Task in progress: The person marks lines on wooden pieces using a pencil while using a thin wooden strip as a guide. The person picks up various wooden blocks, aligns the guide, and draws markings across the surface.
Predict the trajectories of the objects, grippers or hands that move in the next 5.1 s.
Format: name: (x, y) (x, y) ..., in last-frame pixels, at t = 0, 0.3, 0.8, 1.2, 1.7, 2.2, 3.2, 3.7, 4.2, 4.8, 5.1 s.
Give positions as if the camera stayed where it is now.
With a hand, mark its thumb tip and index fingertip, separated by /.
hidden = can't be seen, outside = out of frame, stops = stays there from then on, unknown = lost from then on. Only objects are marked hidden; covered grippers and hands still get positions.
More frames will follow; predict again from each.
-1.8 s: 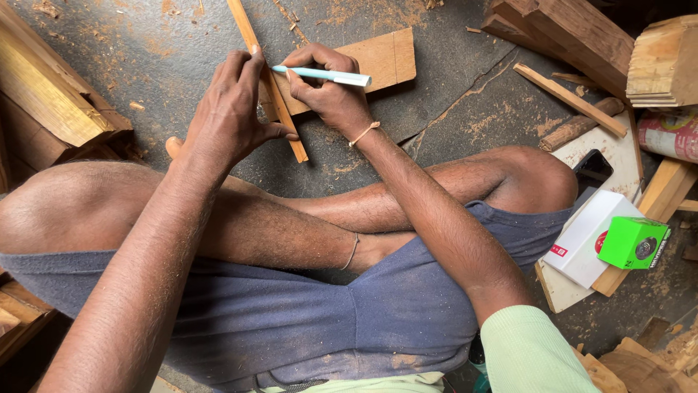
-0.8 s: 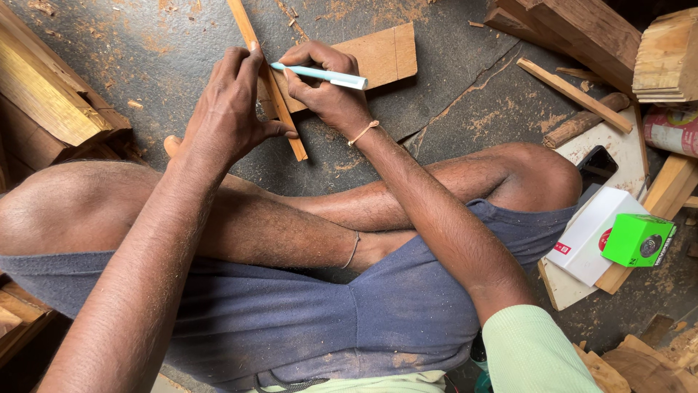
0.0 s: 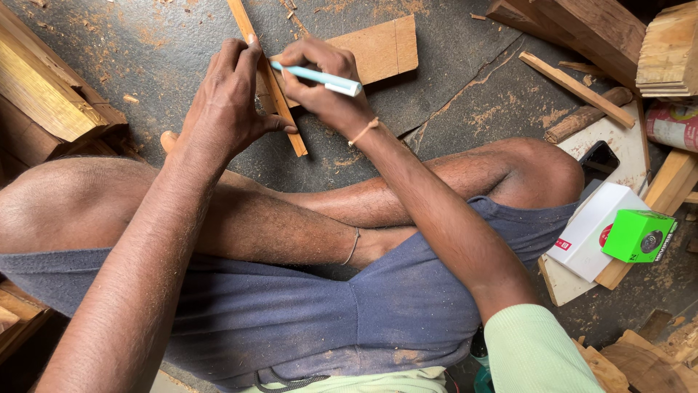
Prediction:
light blue pen: (315, 76) (336, 130) (329, 109) (370, 55) (372, 62) outside outside outside outside (309, 144) (323, 145)
thin wooden guide strip: (266, 71) (266, 69) (265, 66) (265, 61) (195, 15) (222, 21) (225, 21) (223, 24) (190, 40) (276, 102) (289, 111)
light tan wooden block: (340, 62) (337, 61) (339, 58) (332, 69) (333, 77) outside outside outside outside stops
reddish-brown wooden block: hidden hidden hidden hidden (74, 290) (74, 290) (74, 290) (74, 290) (74, 290) (116, 310) (125, 311)
left hand: (291, 135)/(256, 42) (291, 135)/(255, 37) (286, 133)/(253, 41) (284, 121)/(269, 24) (207, 45)/(212, 15) (230, 44)/(225, 6) (245, 31)/outside (248, 33)/(214, 2) outside (164, 324)/(75, 345) (157, 334)/(92, 347)
right hand: (285, 68)/(284, 68) (315, 129)/(315, 133) (304, 103)/(304, 107) (344, 93)/(339, 31) (361, 103)/(348, 42) outside outside outside outside (301, 149)/(289, 137) (319, 149)/(309, 140)

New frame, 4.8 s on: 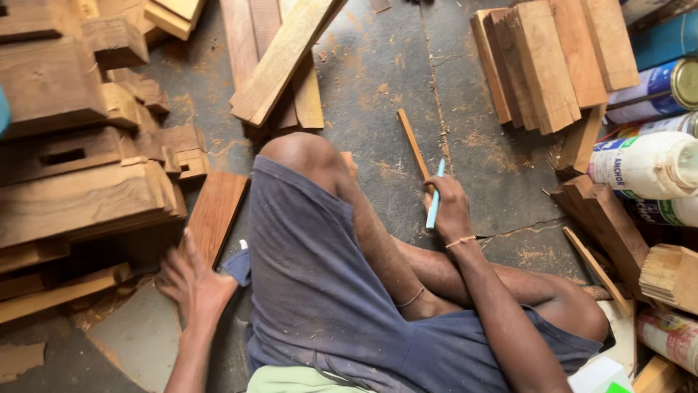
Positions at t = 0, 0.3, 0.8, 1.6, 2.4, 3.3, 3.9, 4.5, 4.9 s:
light blue pen: (435, 194) (444, 199) (552, 206) (534, 198) (477, 191) (558, 217) (510, 177) (503, 181) (501, 182)
thin wooden guide strip: (420, 162) (424, 172) (523, 155) (515, 148) (454, 154) (508, 159) (502, 155) stops
reddish-brown wooden block: (212, 229) (218, 233) (347, 249) (398, 149) (400, 149) (396, 156) (403, 153) stops
left hand: (241, 261)/(186, 230) (237, 263)/(192, 241) (318, 290)/(294, 235) (392, 145)/(413, 127) (431, 169)/(455, 137) (415, 178)/(432, 155) (421, 179)/(437, 151) stops
right hand: (426, 195)/(426, 183) (438, 201)/(438, 191) (534, 199)/(542, 192) (515, 187)/(521, 184) (461, 177)/(460, 174) (539, 184)/(536, 181) (466, 183)/(470, 176) (462, 186)/(467, 181) (460, 186)/(465, 181)

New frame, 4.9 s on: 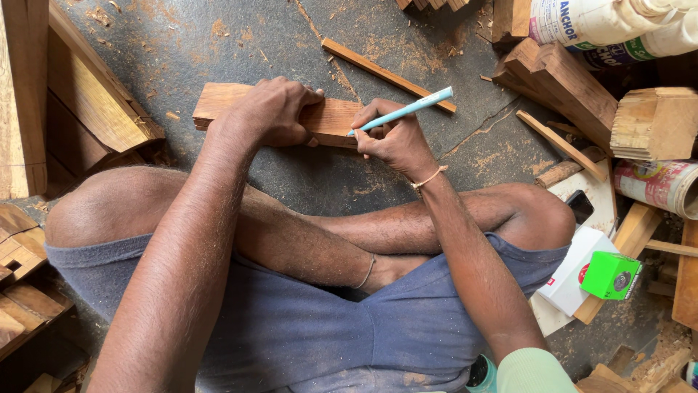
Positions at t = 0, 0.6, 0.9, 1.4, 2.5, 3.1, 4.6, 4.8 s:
light blue pen: (400, 112) (400, 111) (401, 114) (401, 116) (404, 146) (394, 149) stops
reddish-brown wooden block: (282, 116) (282, 115) (282, 117) (282, 116) (294, 131) stops
left hand: (313, 145)/(319, 95) (310, 146)/(318, 97) (310, 145)/(318, 100) (311, 146)/(317, 100) (308, 146)/(325, 111) stops

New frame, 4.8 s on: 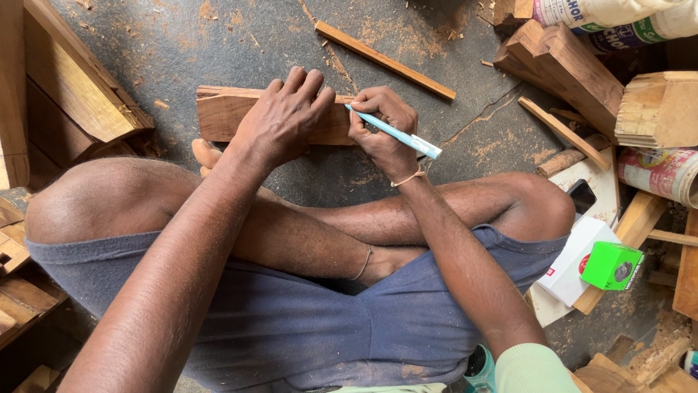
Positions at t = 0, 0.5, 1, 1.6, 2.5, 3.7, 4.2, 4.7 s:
light blue pen: (393, 131) (446, 125) (380, 134) (390, 117) (384, 122) (385, 125) (403, 124) (398, 132)
reddish-brown wooden block: (286, 117) (306, 117) (360, 122) (373, 120) (373, 119) (373, 120) (368, 124) (378, 123)
left hand: (301, 138)/(321, 95) (261, 127)/(279, 64) (300, 135)/(328, 84) (318, 150)/(325, 92) (318, 149)/(323, 90) (317, 150)/(324, 91) (309, 139)/(325, 92) (303, 121)/(333, 84)
right hand: (352, 110)/(357, 110) (410, 85)/(394, 82) (340, 133)/(339, 126) (343, 134)/(347, 130) (339, 135)/(341, 132) (338, 136)/(342, 134) (355, 117)/(356, 117) (356, 108)/(363, 108)

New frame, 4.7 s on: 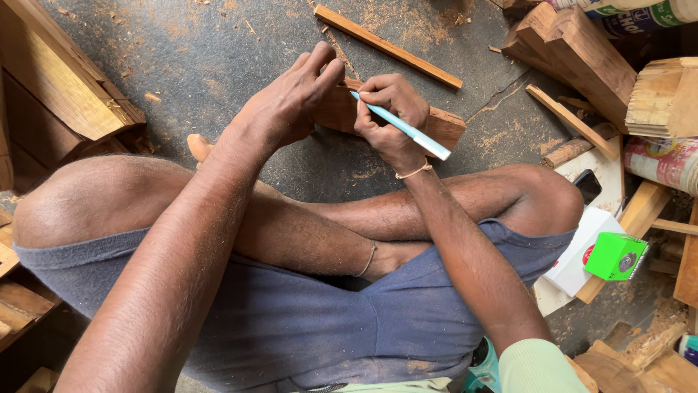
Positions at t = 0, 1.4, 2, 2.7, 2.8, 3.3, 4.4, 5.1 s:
light blue pen: (400, 124) (395, 116) (397, 115) (439, 94) (477, 92) (440, 72) (376, 111) (375, 84)
thin wooden guide strip: (388, 47) (388, 47) (388, 47) (388, 47) (388, 47) (419, 39) (292, 81) (296, 85)
reddish-brown wooden block: (380, 115) (383, 112) (384, 112) (380, 112) (373, 111) (367, 109) (345, 39) (359, 71)
left hand: (301, 111)/(333, 72) (304, 118)/(330, 66) (305, 118)/(332, 69) (310, 115)/(332, 68) (312, 126)/(327, 76) (313, 136)/(318, 83) (307, 115)/(284, 22) (301, 130)/(294, 24)
right hand: (357, 99)/(364, 99) (354, 91)/(362, 90) (354, 91)/(362, 90) (406, 69)/(400, 66) (443, 49)/(435, 38) (420, 54)/(430, 46) (344, 79)/(331, 67) (345, 109)/(357, 57)

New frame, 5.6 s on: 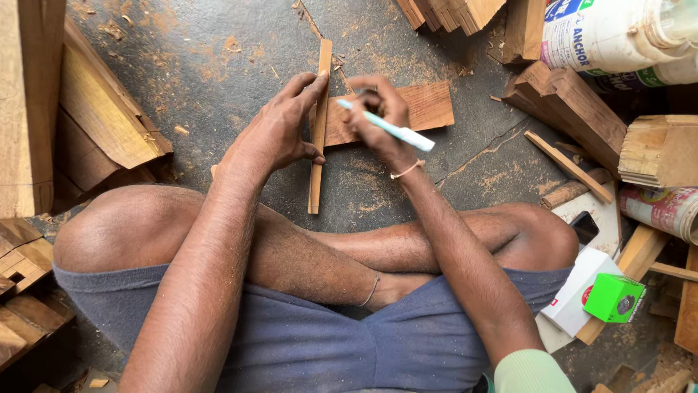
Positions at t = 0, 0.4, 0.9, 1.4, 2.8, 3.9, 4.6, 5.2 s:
light blue pen: (385, 126) (377, 120) (373, 121) (372, 124) (457, 105) (406, 133) stops
thin wooden guide strip: (320, 127) (322, 125) (322, 125) (324, 123) (328, 125) (353, 135) stops
reddish-brown wooden block: (376, 114) (380, 112) (383, 113) (387, 113) (381, 117) (308, 131) stops
left hand: (320, 168)/(323, 71) (326, 167)/(321, 69) (324, 166)/(325, 70) (326, 164)/(326, 71) (327, 168)/(326, 70) (351, 183)/(355, 85) (357, 182)/(356, 84) (349, 192)/(357, 87)
right hand: (352, 106)/(348, 98) (341, 111)/(340, 102) (340, 111)/(339, 102) (339, 111)/(340, 104) (417, 122)/(442, 76) (391, 119)/(382, 115) (384, 119)/(383, 110) (382, 119)/(381, 112)

